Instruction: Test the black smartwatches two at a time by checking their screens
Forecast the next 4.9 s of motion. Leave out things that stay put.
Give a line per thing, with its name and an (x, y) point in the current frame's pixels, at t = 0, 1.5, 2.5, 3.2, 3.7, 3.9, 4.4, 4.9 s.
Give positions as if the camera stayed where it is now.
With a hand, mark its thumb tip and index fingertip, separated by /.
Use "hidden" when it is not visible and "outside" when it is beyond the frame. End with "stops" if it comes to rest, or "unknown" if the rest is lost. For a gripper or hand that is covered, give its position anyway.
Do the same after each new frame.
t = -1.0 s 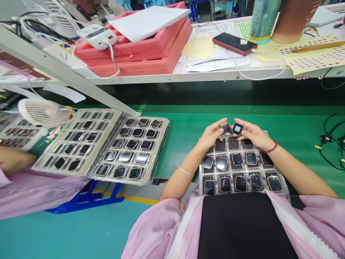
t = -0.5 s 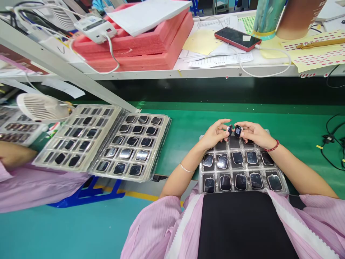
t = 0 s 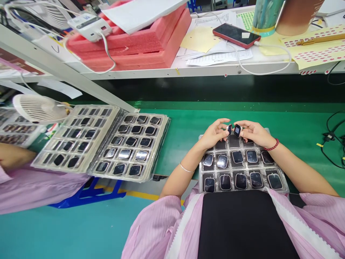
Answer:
black square smartwatch: (230, 129) (222, 143) stops
black square smartwatch: (237, 130) (234, 140) stops
left hand: (231, 132)/(229, 122) (227, 136)/(228, 137) (236, 125)/(237, 116) (234, 129)/(237, 122) stops
right hand: (237, 134)/(234, 125) (243, 133)/(243, 136) (251, 124)/(244, 117) (244, 128)/(241, 120) (244, 129)/(242, 123) stops

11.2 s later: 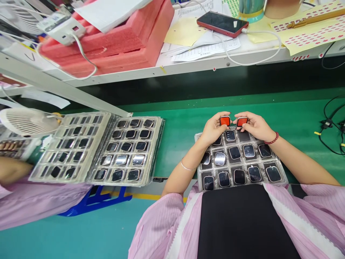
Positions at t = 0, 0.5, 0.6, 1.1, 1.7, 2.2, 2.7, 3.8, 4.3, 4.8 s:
left hand: (227, 127)/(230, 115) (232, 126)/(230, 118) (232, 125)/(229, 119) (231, 120)/(230, 121) (230, 127)/(230, 118) (230, 128)/(229, 117) (230, 127)/(230, 115) (228, 124)/(231, 115) (230, 128)/(232, 115) (229, 128)/(230, 115)
right hand: (240, 127)/(234, 118) (239, 126)/(234, 117) (239, 126)/(234, 118) (238, 126)/(235, 123) (240, 128)/(237, 119) (240, 127)/(235, 118) (240, 130)/(235, 120) (240, 128)/(239, 124) (240, 130)/(237, 118) (241, 130)/(235, 118)

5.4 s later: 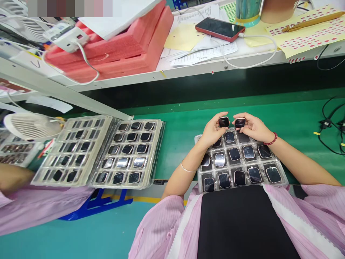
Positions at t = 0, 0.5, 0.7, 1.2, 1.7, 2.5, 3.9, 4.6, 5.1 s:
black square smartwatch: (240, 123) (242, 116) (248, 113) (242, 120) (242, 123) stops
left hand: (228, 129)/(227, 114) (224, 117)/(229, 116) (214, 109)/(230, 119) (230, 132)/(230, 115) (228, 129)/(230, 116) (228, 129)/(232, 118) (230, 126)/(230, 121) (228, 129)/(231, 119) (229, 138)/(235, 122)
right hand: (238, 131)/(233, 118) (243, 118)/(237, 115) (255, 103)/(239, 118) (239, 129)/(236, 115) stops

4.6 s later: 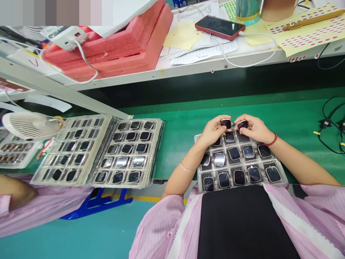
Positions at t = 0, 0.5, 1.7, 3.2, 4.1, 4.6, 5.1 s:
black square smartwatch: (226, 124) (225, 125) (208, 133) (202, 142) (220, 123) (222, 120) (225, 122)
black square smartwatch: (243, 124) (241, 124) hidden (253, 130) (235, 121) (232, 119) (231, 123)
left hand: (228, 129)/(231, 118) (229, 137)/(234, 121) (215, 138)/(214, 124) (203, 151)/(210, 124) (223, 128)/(225, 120) (224, 122)/(224, 110) (226, 126)/(225, 113)

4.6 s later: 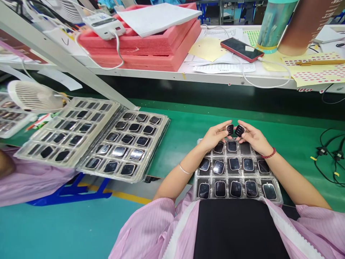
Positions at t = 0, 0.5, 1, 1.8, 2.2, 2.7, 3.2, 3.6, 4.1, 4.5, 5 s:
black square smartwatch: (230, 129) (232, 132) (233, 132) (226, 132) (228, 135) (245, 145) stops
black square smartwatch: (239, 130) (238, 134) (238, 134) (240, 135) (246, 138) (259, 146) (258, 146) hidden hidden hidden hidden
black square smartwatch: (204, 165) (204, 165) (204, 165) (204, 165) (204, 165) (204, 165) (204, 165) (204, 166) (218, 137) (224, 124) (227, 123)
black square smartwatch: (218, 167) (218, 167) (218, 167) (218, 167) (218, 167) (218, 167) (218, 167) (231, 136) (229, 126) (237, 121) (241, 122)
left hand: (231, 132)/(232, 121) (233, 136)/(233, 124) (233, 137)/(233, 125) (229, 136)/(230, 127) (231, 134)/(232, 133) (240, 139)/(240, 138) (205, 171)/(206, 161) (206, 172)/(205, 166) (223, 141)/(224, 134) (226, 123)/(228, 119) (227, 124)/(229, 117)
right hand: (240, 134)/(236, 122) (238, 139)/(235, 129) (237, 139)/(235, 129) (238, 138)/(234, 130) (244, 135)/(244, 135) (257, 143)/(255, 141) (220, 171)/(218, 168) (228, 136)/(227, 133) (231, 128)/(227, 121) (241, 121)/(237, 118) (243, 123)/(237, 119)

